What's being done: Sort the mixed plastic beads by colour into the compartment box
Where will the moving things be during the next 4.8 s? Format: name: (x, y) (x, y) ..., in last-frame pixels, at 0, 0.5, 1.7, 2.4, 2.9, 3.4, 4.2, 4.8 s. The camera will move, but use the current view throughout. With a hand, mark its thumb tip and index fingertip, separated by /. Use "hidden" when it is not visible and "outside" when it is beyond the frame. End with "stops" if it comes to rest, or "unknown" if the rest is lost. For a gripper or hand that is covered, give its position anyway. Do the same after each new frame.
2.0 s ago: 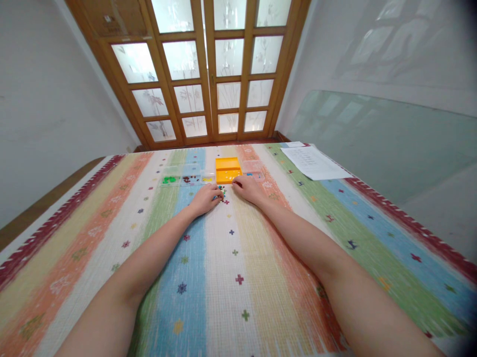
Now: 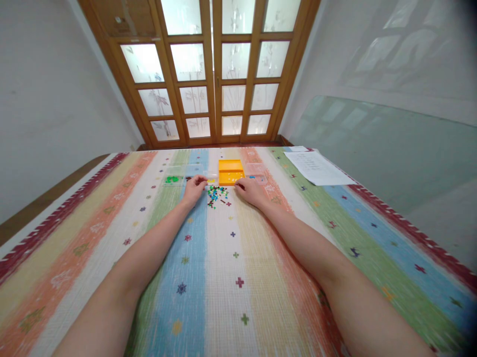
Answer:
small brown bead: hidden hidden hidden hidden hidden hidden (218, 189) (196, 176)
left hand: (207, 183)/(207, 181) (208, 183)/(209, 175) (218, 195)/(222, 194) (220, 198)/(225, 195) (222, 199)/(226, 195) (223, 201)/(225, 202) (218, 192)/(220, 191) (193, 179)/(198, 177)
right hand: (237, 186)/(236, 189) (236, 188)/(234, 190) (225, 198)/(224, 198) (229, 197)/(226, 196) (229, 196)/(228, 196) (236, 187)/(232, 187) (238, 184)/(234, 178) (235, 187)/(231, 184)

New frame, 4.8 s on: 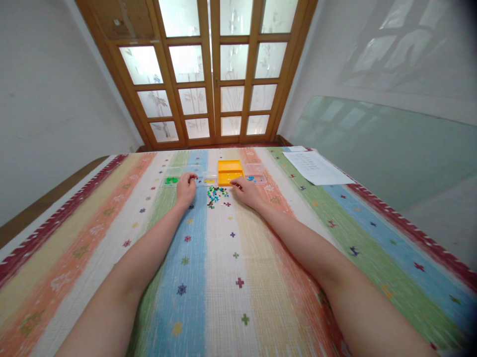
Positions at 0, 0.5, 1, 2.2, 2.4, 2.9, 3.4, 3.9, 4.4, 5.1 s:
small blue bead: hidden hidden hidden hidden hidden hidden hidden hidden (228, 191) (253, 173)
left hand: (193, 180)/(198, 178) (202, 185)/(206, 182) (215, 195)/(219, 195) (223, 193)/(223, 197) (220, 191)/(219, 194) (189, 179)/(189, 180) (194, 181)/(195, 181) (209, 189)/(211, 189) (212, 193)/(215, 193) (212, 194)/(216, 195)
right hand: (235, 187)/(231, 184) (228, 197)/(227, 198) (226, 204)/(226, 204) (225, 195)/(224, 196) (225, 195)/(226, 197) (224, 206)/(226, 206) (223, 204)/(224, 205) (232, 191)/(230, 192) (230, 196)/(228, 196) (254, 175)/(252, 173)

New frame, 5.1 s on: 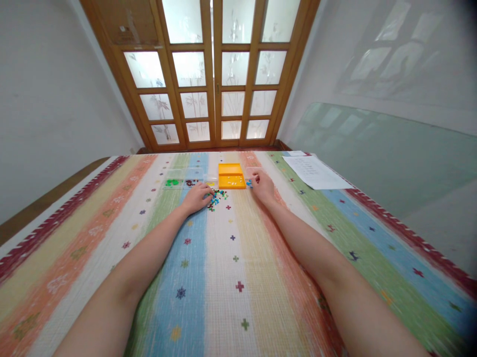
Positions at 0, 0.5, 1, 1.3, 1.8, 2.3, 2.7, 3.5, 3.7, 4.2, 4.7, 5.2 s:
small green bead: hidden hidden hidden hidden (216, 199) (209, 184) (183, 175) (180, 176) hidden hidden hidden hidden
small blue bead: hidden hidden hidden hidden (224, 198) (229, 189) (244, 177) (255, 174) (257, 173) (254, 174) hidden hidden
left hand: (213, 197)/(216, 198) (217, 200)/(219, 201) (214, 199)/(216, 200) (216, 201)/(215, 202) (216, 202)/(217, 203) (210, 185)/(209, 186) (184, 177)/(184, 175) (179, 177)/(181, 176) (185, 178)/(188, 177) (204, 191)/(207, 192) (207, 199)/(212, 198) (206, 196)/(208, 195)
right hand: (255, 179)/(252, 176) (238, 189)/(235, 189) (222, 205)/(219, 204) (223, 204)/(222, 206) (226, 201)/(223, 202) (232, 192)/(229, 192) (245, 181)/(244, 180) (257, 177)/(254, 173) (259, 176)/(256, 172) (256, 177)/(252, 174) (246, 182)/(242, 181) (241, 187)/(236, 186)

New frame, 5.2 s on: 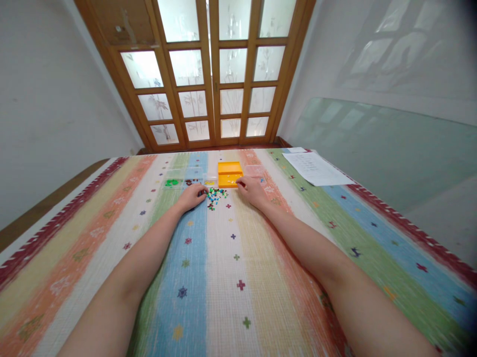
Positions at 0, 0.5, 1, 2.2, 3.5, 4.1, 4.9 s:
left hand: (205, 195)/(208, 194) (206, 194)/(208, 195) (180, 180)/(181, 178) (205, 191)/(208, 191) (211, 210)/(212, 204) (210, 204)/(213, 202) (207, 204)/(212, 203)
right hand: (240, 185)/(236, 185) (232, 192)/(229, 193) (222, 205)/(219, 204) (254, 175)/(251, 175) (253, 177)/(249, 175) (251, 179)/(247, 177) (249, 180)/(246, 180)

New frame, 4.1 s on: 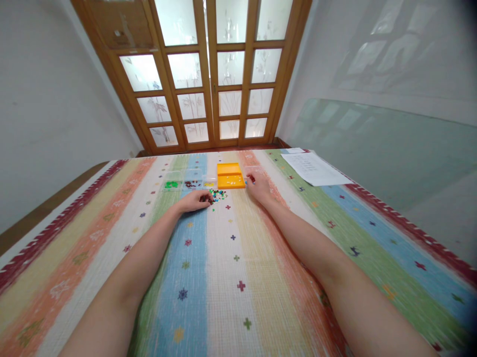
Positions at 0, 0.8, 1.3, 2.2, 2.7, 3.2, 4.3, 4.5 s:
left hand: (210, 205)/(213, 203) (207, 205)/(211, 204) (208, 204)/(210, 203) (211, 204)/(214, 204) (208, 205)/(211, 205) (211, 205)/(212, 206) (187, 182)/(186, 178) (189, 182)/(189, 178)
right hand: (250, 180)/(246, 178) (249, 181)/(245, 181) (247, 182)/(244, 181) (241, 185)/(238, 185) (241, 185)/(238, 185) (241, 184)/(239, 184) (230, 194)/(228, 194) (226, 198)/(225, 198)

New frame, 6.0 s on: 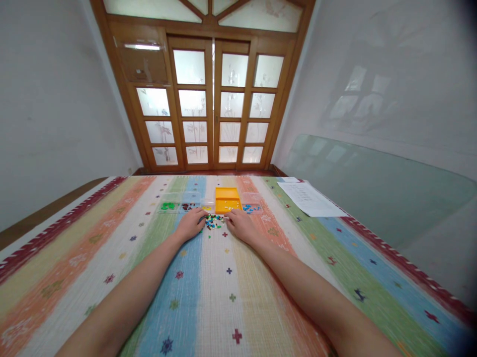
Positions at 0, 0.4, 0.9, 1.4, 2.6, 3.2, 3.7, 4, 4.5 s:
left hand: (206, 220)/(210, 218) (207, 221)/(213, 217) (208, 220)/(216, 214) (209, 219)/(211, 217) (214, 225)/(219, 221) (205, 215)/(207, 212) (180, 208)/(179, 204) (182, 208)/(181, 205) (183, 208)/(183, 204)
right hand: (226, 220)/(225, 219) (221, 224)/(218, 222) (219, 226)/(216, 219) (221, 223)/(222, 221) (225, 223)/(222, 223) (236, 213)/(233, 211) (244, 210)/(241, 207) (242, 211)/(239, 211) (242, 208)/(240, 206)

